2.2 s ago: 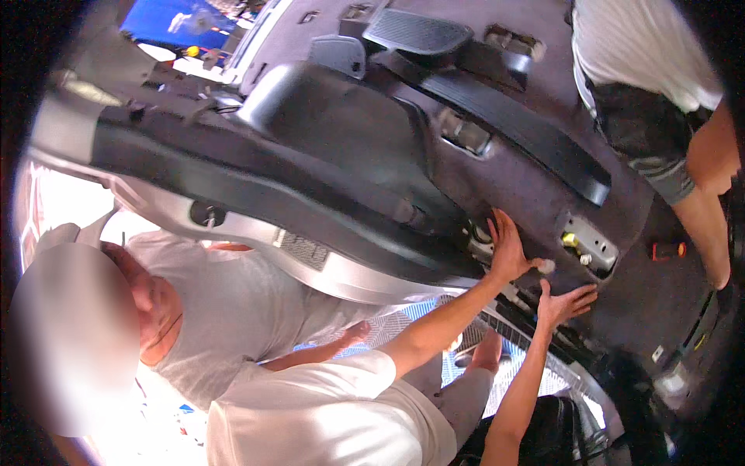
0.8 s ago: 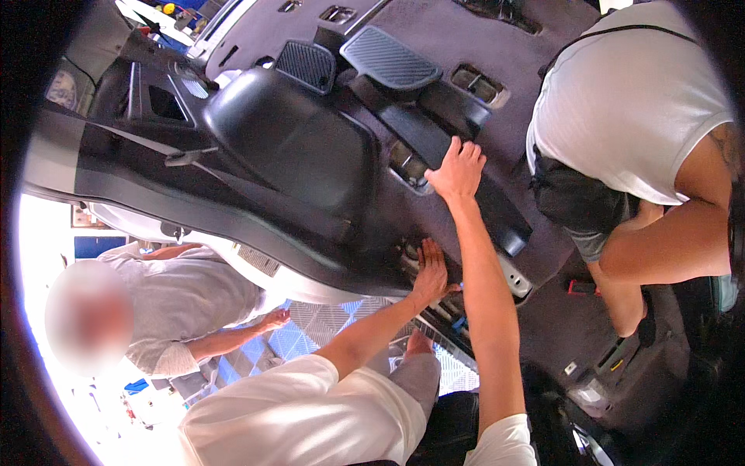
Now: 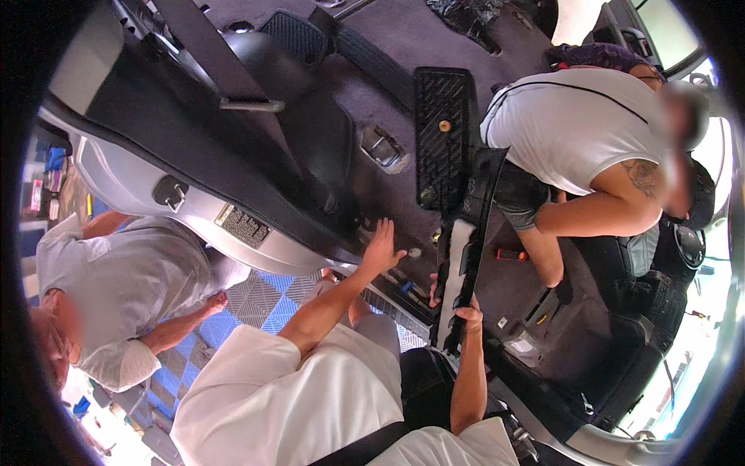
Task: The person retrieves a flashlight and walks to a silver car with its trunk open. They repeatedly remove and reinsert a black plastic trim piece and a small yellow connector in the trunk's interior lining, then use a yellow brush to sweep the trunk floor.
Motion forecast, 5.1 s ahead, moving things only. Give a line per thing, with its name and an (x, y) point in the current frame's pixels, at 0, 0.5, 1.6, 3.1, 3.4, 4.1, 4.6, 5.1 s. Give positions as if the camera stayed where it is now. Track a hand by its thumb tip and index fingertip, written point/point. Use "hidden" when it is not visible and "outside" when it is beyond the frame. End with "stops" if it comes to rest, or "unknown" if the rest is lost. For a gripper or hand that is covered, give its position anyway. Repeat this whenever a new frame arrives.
black plastic door sill trim with ribbed step pad: (460, 216) (381, 273) (386, 268) (386, 274) (383, 273) (383, 272) (387, 284) (402, 273)
left hand: (404, 254)/(389, 222) (302, 241)/(331, 222) (369, 264)/(400, 232) (372, 272)/(398, 241) (365, 273)/(394, 242) (365, 261)/(386, 219) (368, 260)/(376, 221) (374, 240)/(361, 207)
right hand: (457, 313)/(442, 278) (429, 341)/(441, 303) (414, 306)/(420, 287) (449, 306)/(453, 313) (450, 305)/(457, 312) (359, 283)/(360, 280) (363, 295)/(357, 291) (379, 261)/(379, 253)

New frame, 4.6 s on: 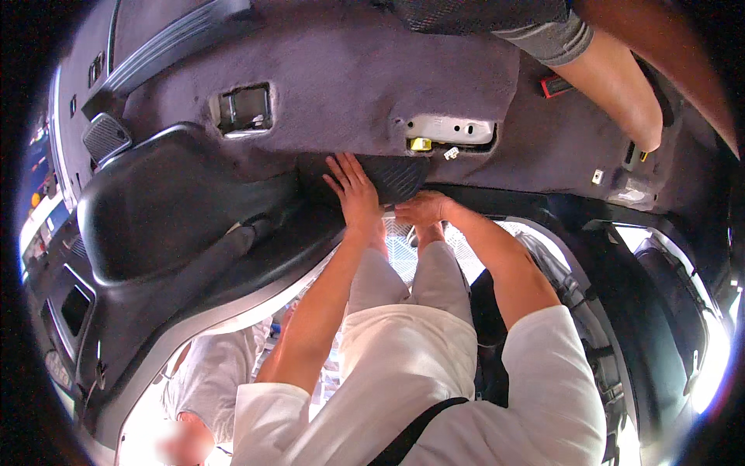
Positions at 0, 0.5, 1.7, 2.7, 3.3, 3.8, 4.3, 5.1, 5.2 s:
black plastic door sill trim with ribbed step pad: (428, 195) (426, 188) (418, 200) (441, 182) (440, 182) (422, 184) (421, 190) (432, 191) (426, 192)
left hand: (380, 195)/(346, 155) (362, 178)/(315, 160) (351, 253)/(341, 246) (317, 277)/(311, 274) (332, 240)/(323, 229) (362, 177)/(357, 172) (369, 187)/(392, 163) (394, 189)/(421, 169) (428, 194)/(453, 171)
right hand: (410, 222)/(401, 220) (387, 194)/(379, 186) (345, 189)/(330, 188) (339, 172)/(354, 167) (349, 153)/(364, 152) (415, 166)/(427, 171) (449, 158)/(457, 178) (513, 153)/(533, 173) (484, 154)/(517, 156)

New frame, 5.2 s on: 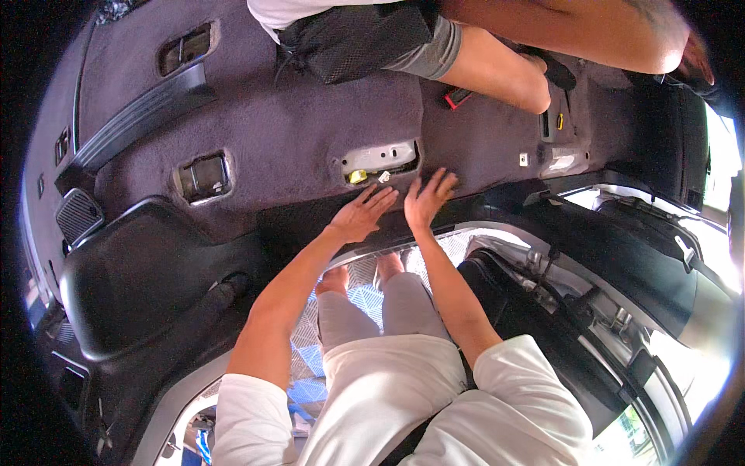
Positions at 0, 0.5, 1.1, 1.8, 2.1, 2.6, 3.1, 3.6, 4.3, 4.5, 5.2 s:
black plastic door sill trim with ribbed step pad: (375, 226) (363, 222) (359, 225) (362, 222) (363, 221) (364, 219) (365, 229) (372, 223) (374, 223) (378, 230) (378, 230)
left hand: (377, 227)/(393, 199) (376, 235)/(388, 196) (392, 218)/(402, 183) (399, 205)/(413, 180) (405, 205)/(422, 180) (409, 206)/(430, 178) (418, 254)/(431, 238) (399, 200)/(429, 190) (381, 234)/(374, 212) (378, 232)/(371, 213) (338, 245)/(358, 220)
right hand: (416, 177)/(445, 169) (391, 188)/(424, 166) (409, 174)/(439, 163) (440, 167)/(466, 184) (462, 158)/(486, 182) (463, 154)/(494, 177) (463, 211)/(472, 209) (468, 161)/(488, 175) (441, 185)/(467, 188) (438, 187)/(465, 189) (432, 189)/(463, 191)

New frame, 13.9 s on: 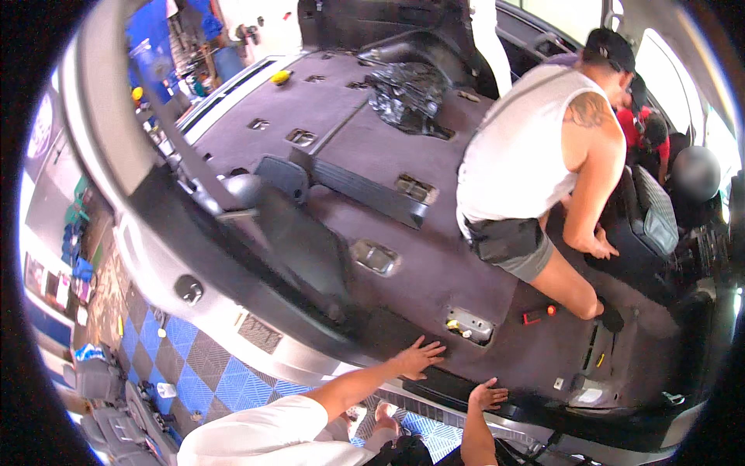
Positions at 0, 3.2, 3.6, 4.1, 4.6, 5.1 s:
left hand: (420, 380)/(442, 360) (132, 173)/(137, 172) (145, 148)/(150, 149) (169, 151)/(170, 154) (203, 119)/(202, 122) (251, 74)/(252, 77)
right hand: (493, 379)/(507, 390) (93, 130)/(93, 124) (154, 140)/(160, 140) (182, 114)/(184, 119) (215, 90)/(213, 96) (235, 60)/(236, 65)

